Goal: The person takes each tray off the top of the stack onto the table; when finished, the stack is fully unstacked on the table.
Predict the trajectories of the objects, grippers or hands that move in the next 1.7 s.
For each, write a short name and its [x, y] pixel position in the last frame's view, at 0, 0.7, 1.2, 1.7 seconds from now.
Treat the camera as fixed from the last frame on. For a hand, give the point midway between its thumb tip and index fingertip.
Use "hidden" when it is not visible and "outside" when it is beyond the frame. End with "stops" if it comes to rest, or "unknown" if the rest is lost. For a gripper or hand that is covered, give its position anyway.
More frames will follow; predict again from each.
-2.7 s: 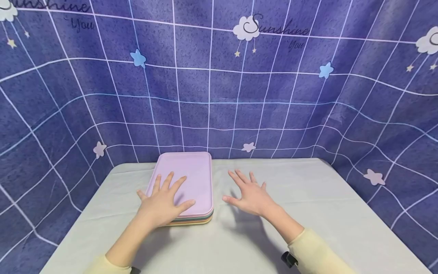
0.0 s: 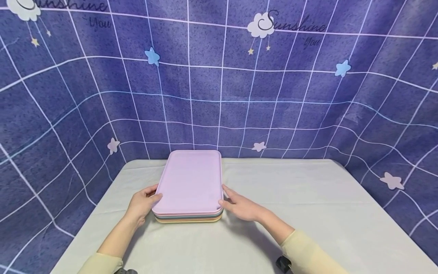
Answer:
lavender plastic tray: [191, 180] [190, 182] [180, 182] [177, 179]
left hand: [156, 190] [152, 193] [144, 194] [140, 190]

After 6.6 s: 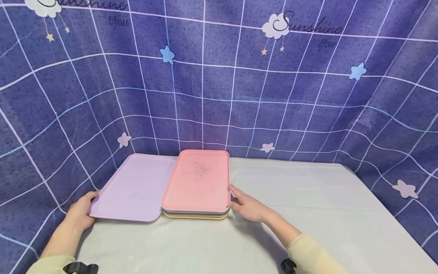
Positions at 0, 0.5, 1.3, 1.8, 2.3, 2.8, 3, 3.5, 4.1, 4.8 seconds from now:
pink plastic tray: [200, 179] [200, 179] [200, 179] [200, 179] [200, 179] [202, 179] [203, 179] [208, 182] [221, 180] [234, 180]
left hand: [96, 190] [95, 189] [128, 180] [149, 184] [160, 193] [162, 198] stops

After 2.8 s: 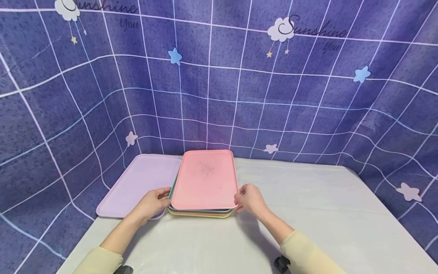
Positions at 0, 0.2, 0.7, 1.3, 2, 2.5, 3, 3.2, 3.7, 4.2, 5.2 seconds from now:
pink plastic tray: [206, 178] [208, 179] [212, 181] [225, 179] [238, 179] [246, 179] [257, 181] [261, 182] [266, 184] [263, 185] [263, 186]
right hand: [231, 198] [232, 198] [238, 196] [252, 197] [264, 199] [271, 201] [282, 203] [287, 204] stops

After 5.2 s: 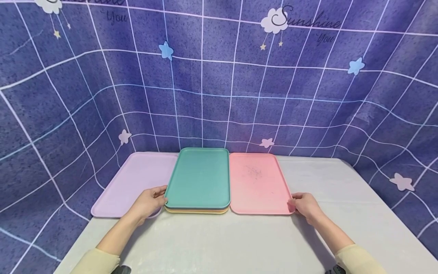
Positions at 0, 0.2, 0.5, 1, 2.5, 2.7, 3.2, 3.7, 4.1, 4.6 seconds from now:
teal green plastic tray: [201, 177] [201, 177] [201, 177] [201, 177] [202, 176] [203, 175] [207, 176] [214, 178] [229, 176] [249, 176]
right hand: [285, 199] [286, 198] [284, 190] [252, 191] [225, 194] [227, 193] [232, 193] [243, 192] [258, 193] [276, 195]

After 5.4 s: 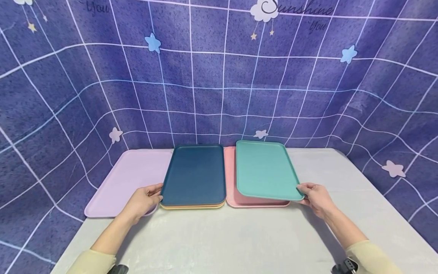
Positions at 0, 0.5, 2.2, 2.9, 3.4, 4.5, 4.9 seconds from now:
teal green plastic tray: [266, 169] [279, 170] [311, 176] stops
right hand: [292, 187] [307, 187] [345, 192] [344, 187] [344, 188] unknown

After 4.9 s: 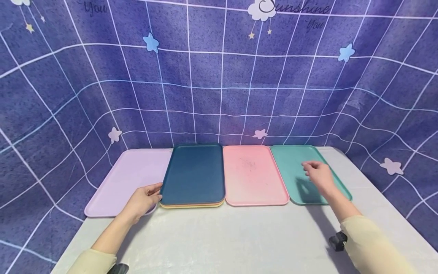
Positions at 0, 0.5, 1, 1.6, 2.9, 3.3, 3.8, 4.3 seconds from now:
dark blue plastic tray: [195, 174] [195, 174] [195, 174] [195, 174] [204, 173] [212, 175] [225, 171] [251, 173]
right hand: [299, 164] [254, 171] [225, 178] [217, 183] [227, 181] [237, 180] [250, 178] [275, 186]

